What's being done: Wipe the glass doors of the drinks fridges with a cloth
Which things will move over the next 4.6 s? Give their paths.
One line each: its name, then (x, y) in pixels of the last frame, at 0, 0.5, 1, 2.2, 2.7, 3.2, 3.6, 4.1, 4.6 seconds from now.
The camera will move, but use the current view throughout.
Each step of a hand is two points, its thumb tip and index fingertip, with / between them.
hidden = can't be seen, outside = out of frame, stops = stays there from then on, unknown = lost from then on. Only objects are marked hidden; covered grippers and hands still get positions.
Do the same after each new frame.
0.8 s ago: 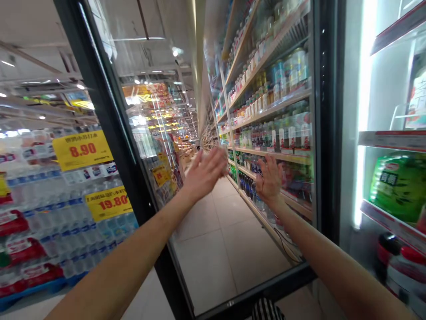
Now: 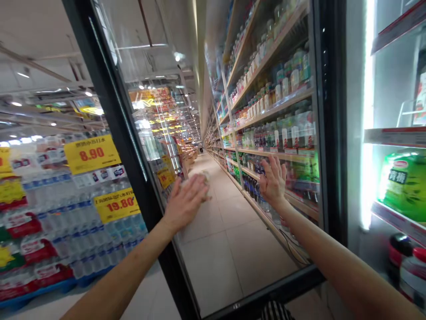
small white cloth: (203, 183) (211, 191) (224, 205) (218, 180) (225, 171) (214, 138) (228, 165) (293, 159) (290, 170)
left hand: (204, 203)/(211, 192) (211, 213)/(219, 204) (216, 216)/(227, 210) (210, 185)/(220, 177) (223, 182)/(232, 173) (221, 159)/(224, 146) (227, 180)/(226, 159) (213, 191)/(209, 172) (214, 203)/(212, 184)
right hand: (261, 176)/(262, 161) (262, 176)/(263, 161) (261, 177)/(262, 161) (261, 176)/(262, 161) (261, 177)/(262, 161) (262, 176)/(263, 161) (230, 181)/(230, 159) (282, 160)/(287, 147) (284, 177)/(286, 164)

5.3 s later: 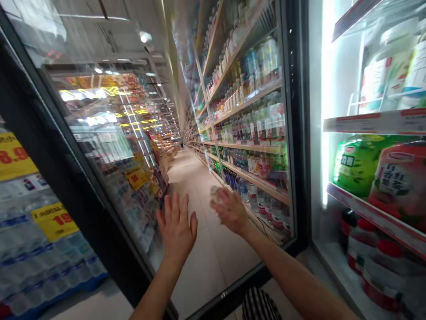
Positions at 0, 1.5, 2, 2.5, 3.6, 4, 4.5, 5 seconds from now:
small white cloth: (218, 195) (274, 194) (284, 191) hidden (207, 202) (253, 165) (229, 164) (214, 164)
left hand: (193, 214)/(187, 196) (201, 240)/(200, 222) (202, 241)/(201, 223) (203, 247)/(203, 228) (192, 242)/(183, 225) (195, 224)/(189, 205) (199, 210)/(193, 193) (180, 197)/(173, 179)
right hand: (223, 208)/(213, 203) (258, 208)/(259, 195) (273, 199)/(274, 186) unknown

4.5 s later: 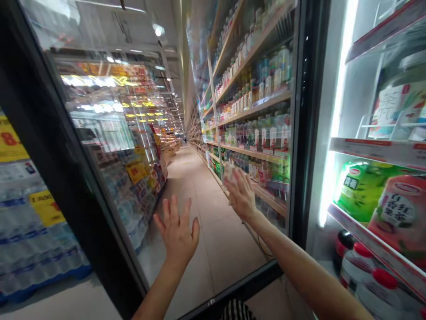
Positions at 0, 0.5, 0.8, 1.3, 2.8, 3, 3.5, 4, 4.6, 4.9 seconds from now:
small white cloth: (230, 173) (214, 173) (234, 139) (219, 142) (235, 111) (249, 100) (163, 116) (81, 166) (126, 180) (158, 224)
left hand: (194, 218)/(189, 201) (176, 204)/(171, 185) (166, 197)/(158, 177) (164, 191)/(159, 171) (139, 168)/(129, 141) (140, 162)/(125, 132) (131, 165)/(121, 136) (56, 179)/(21, 146) (64, 198)/(31, 164) (117, 212)/(108, 185)
right hand: (241, 185)/(235, 174) (231, 179)/(220, 171) (235, 161)/(229, 148) (233, 157)/(224, 145) (233, 125)/(226, 109) (243, 119)/(241, 102) (184, 134)/(165, 120) (111, 174)/(89, 169) (151, 196)/(131, 195) (180, 213)/(163, 216)

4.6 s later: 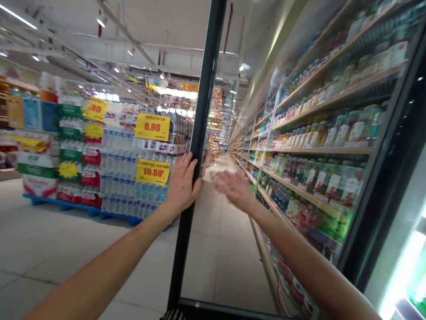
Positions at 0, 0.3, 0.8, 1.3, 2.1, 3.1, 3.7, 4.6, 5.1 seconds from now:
small white cloth: (217, 179) (222, 215) (274, 191) (320, 209) (325, 232) (294, 233) (261, 223) (224, 200) (237, 197)
left hand: (200, 179)/(200, 160) (212, 196)/(215, 179) (233, 221)/(238, 205) (248, 225)/(254, 210) (256, 237)/(263, 221) (241, 246)/(247, 230) (225, 239)/(231, 222) (199, 234)/(202, 215) (196, 237)/(200, 217)
right hand: (226, 194)/(217, 189) (237, 215)/(227, 211) (271, 209)/(265, 199) (309, 214)/(311, 200) (308, 238)/(314, 225) (281, 246)/(289, 233) (260, 234)/(260, 220) (221, 218)/(215, 209) (234, 222)/(226, 213)

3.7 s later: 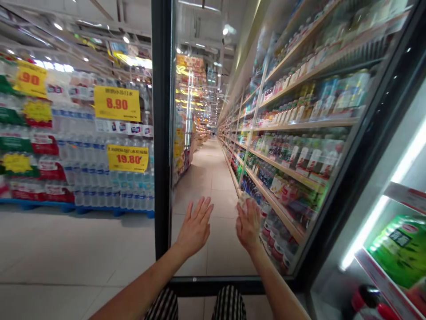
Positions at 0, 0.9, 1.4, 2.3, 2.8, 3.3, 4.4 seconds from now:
small white cloth: (244, 203) (204, 183) (219, 178) (255, 196) (264, 203) (306, 192) (289, 130)
left hand: (207, 222)/(213, 205) (175, 221)/(176, 201) (173, 224)/(174, 204) (218, 222)/(225, 205) (237, 216)/(246, 200) (234, 189)/(242, 174) (253, 155)/(258, 135)
right hand: (244, 213)/(243, 200) (201, 201)/(193, 193) (215, 204)/(206, 196) (253, 212)/(249, 201) (265, 209)/(262, 197) (299, 201)/(301, 189) (295, 144)/(293, 129)

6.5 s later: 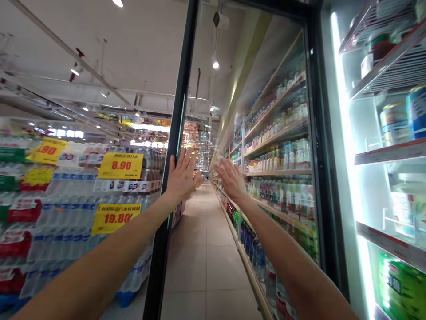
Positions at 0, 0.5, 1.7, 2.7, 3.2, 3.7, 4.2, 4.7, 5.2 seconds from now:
small white cloth: (219, 165) (285, 170) (295, 217) (266, 245) (253, 274) (243, 279) (255, 293) (233, 250) (197, 269)
left hand: (199, 171)/(197, 153) (219, 185)/(219, 168) (237, 237)/(241, 220) (226, 263)/(230, 245) (222, 275)/(228, 255) (206, 308)/(214, 284) outside/(209, 299) outside/(189, 301) outside/(171, 300)
right hand: (228, 174)/(221, 166) (273, 180)/(272, 168) (282, 228)/(280, 215) (266, 265)/(264, 249) (260, 289)/(254, 272) (251, 296)/(244, 279) (253, 312)/(248, 292) (228, 282)/(220, 266) (198, 300)/(191, 287)

